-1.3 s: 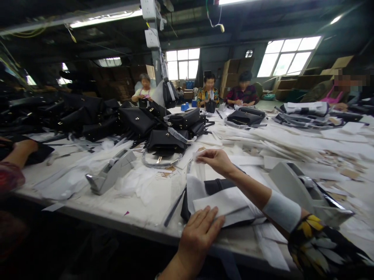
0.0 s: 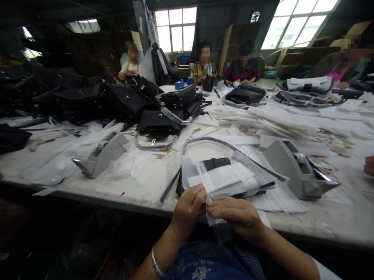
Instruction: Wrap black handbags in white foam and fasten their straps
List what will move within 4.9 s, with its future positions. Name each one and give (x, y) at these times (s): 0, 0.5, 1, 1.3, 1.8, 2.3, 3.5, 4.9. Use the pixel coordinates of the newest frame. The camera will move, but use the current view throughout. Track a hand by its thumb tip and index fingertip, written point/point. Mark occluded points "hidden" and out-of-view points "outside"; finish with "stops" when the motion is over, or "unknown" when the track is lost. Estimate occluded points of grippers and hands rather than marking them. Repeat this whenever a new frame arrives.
thin translucent white wrapping strip: (207, 187) (208, 192) (206, 178) (206, 178) (206, 188) (205, 183) (205, 185) (207, 187)
left hand: (206, 201)/(207, 192) (203, 201)/(211, 190) (208, 207)/(213, 189) (204, 199)/(213, 191) (203, 200)/(213, 193) (204, 199)/(212, 192) (204, 199)/(211, 193) (198, 199)/(205, 184)
right hand: (222, 220)/(212, 216) (222, 224)/(216, 208) (219, 193)/(211, 188) (228, 203)/(220, 189) (189, 172)/(194, 173) (227, 219)/(216, 200) (224, 196)/(210, 195) (256, 167)/(251, 162)

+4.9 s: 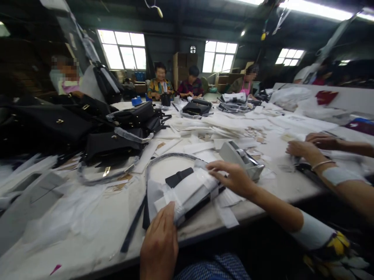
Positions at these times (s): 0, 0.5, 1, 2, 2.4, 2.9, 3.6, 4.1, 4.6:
black handbag with white foam padding: (184, 191) (183, 190) (183, 191) (188, 190) (193, 197) (198, 194) (191, 191) (190, 196) (189, 193)
left hand: (168, 224)/(174, 204) (169, 225)/(174, 205) (169, 224)/(174, 205) (169, 224)/(173, 206) (169, 225)/(173, 205) (169, 222)/(175, 209) stops
right hand: (212, 172)/(209, 168) (249, 149)/(255, 156) unknown

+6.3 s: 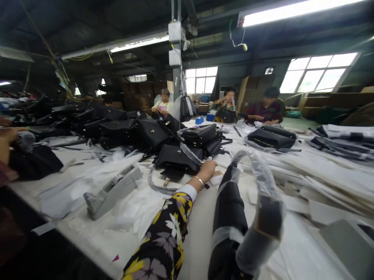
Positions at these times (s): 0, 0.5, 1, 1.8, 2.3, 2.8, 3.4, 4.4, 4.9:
hang tag with string loop: (217, 174) (221, 168) (215, 167) hidden outside outside outside (259, 270) outside
left hand: (221, 166)/(219, 163) (224, 165)/(222, 161) (223, 138)/(221, 140) unknown

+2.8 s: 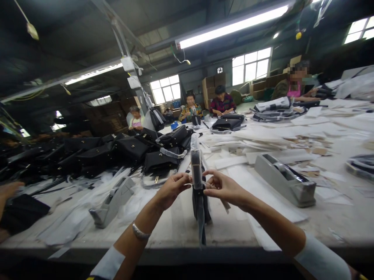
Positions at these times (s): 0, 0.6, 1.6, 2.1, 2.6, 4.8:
hang tag with string loop: (224, 202) (219, 196) (198, 182) (193, 187) (193, 205) hidden
left hand: (190, 175)/(192, 181) (182, 177)/(186, 177) (198, 187)/(196, 175) (192, 194)/(189, 184) (190, 212)/(183, 209) (179, 170)/(178, 171)
right hand: (204, 192)/(202, 176) (219, 190)/(213, 182) (197, 183)/(199, 170) (202, 189)/(198, 167) (207, 186)/(207, 176) (228, 136)/(224, 133)

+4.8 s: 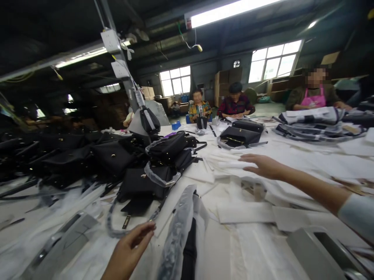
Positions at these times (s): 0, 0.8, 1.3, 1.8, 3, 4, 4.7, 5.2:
black handbag with white foam padding: (184, 245) (184, 245) (184, 245) (181, 261) hidden (164, 273) (171, 272) (174, 271)
coiled black strap in plastic wrap: hidden hidden (211, 137) outside outside outside outside outside
right hand: (244, 167)/(238, 160) (189, 155)/(191, 152) (208, 141)/(217, 149) outside outside outside/(257, 270) unknown

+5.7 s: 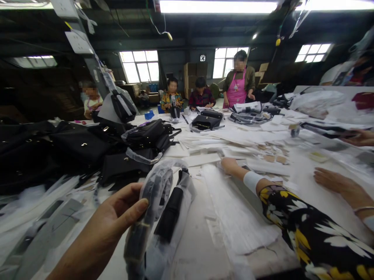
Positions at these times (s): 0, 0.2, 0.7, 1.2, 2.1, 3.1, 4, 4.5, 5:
black handbag with white foam padding: (168, 218) (165, 229) (166, 239) (168, 241) (170, 245) (167, 269) outside outside outside
coiled black strap in plastic wrap: (158, 191) (159, 190) (158, 191) (157, 195) (162, 195) (170, 193) (182, 207) (180, 203) (179, 205)
bunch of brown cardboard strips: hidden hidden (226, 169) (228, 180) (233, 208) hidden hidden hidden hidden
single brown cardboard strip: hidden hidden hidden hidden hidden (198, 212) (172, 210) (153, 201) (154, 207)
left hand: (151, 197)/(153, 186) (151, 199)/(156, 187) (152, 199)/(156, 186) (151, 202)/(154, 186) (154, 203)/(157, 186) (167, 208)/(169, 191) (179, 223)/(185, 200) (175, 217)/(141, 170) (173, 221)/(158, 179)
right hand: (219, 169)/(220, 164) (222, 170)/(223, 166) (222, 175)/(224, 171) unknown

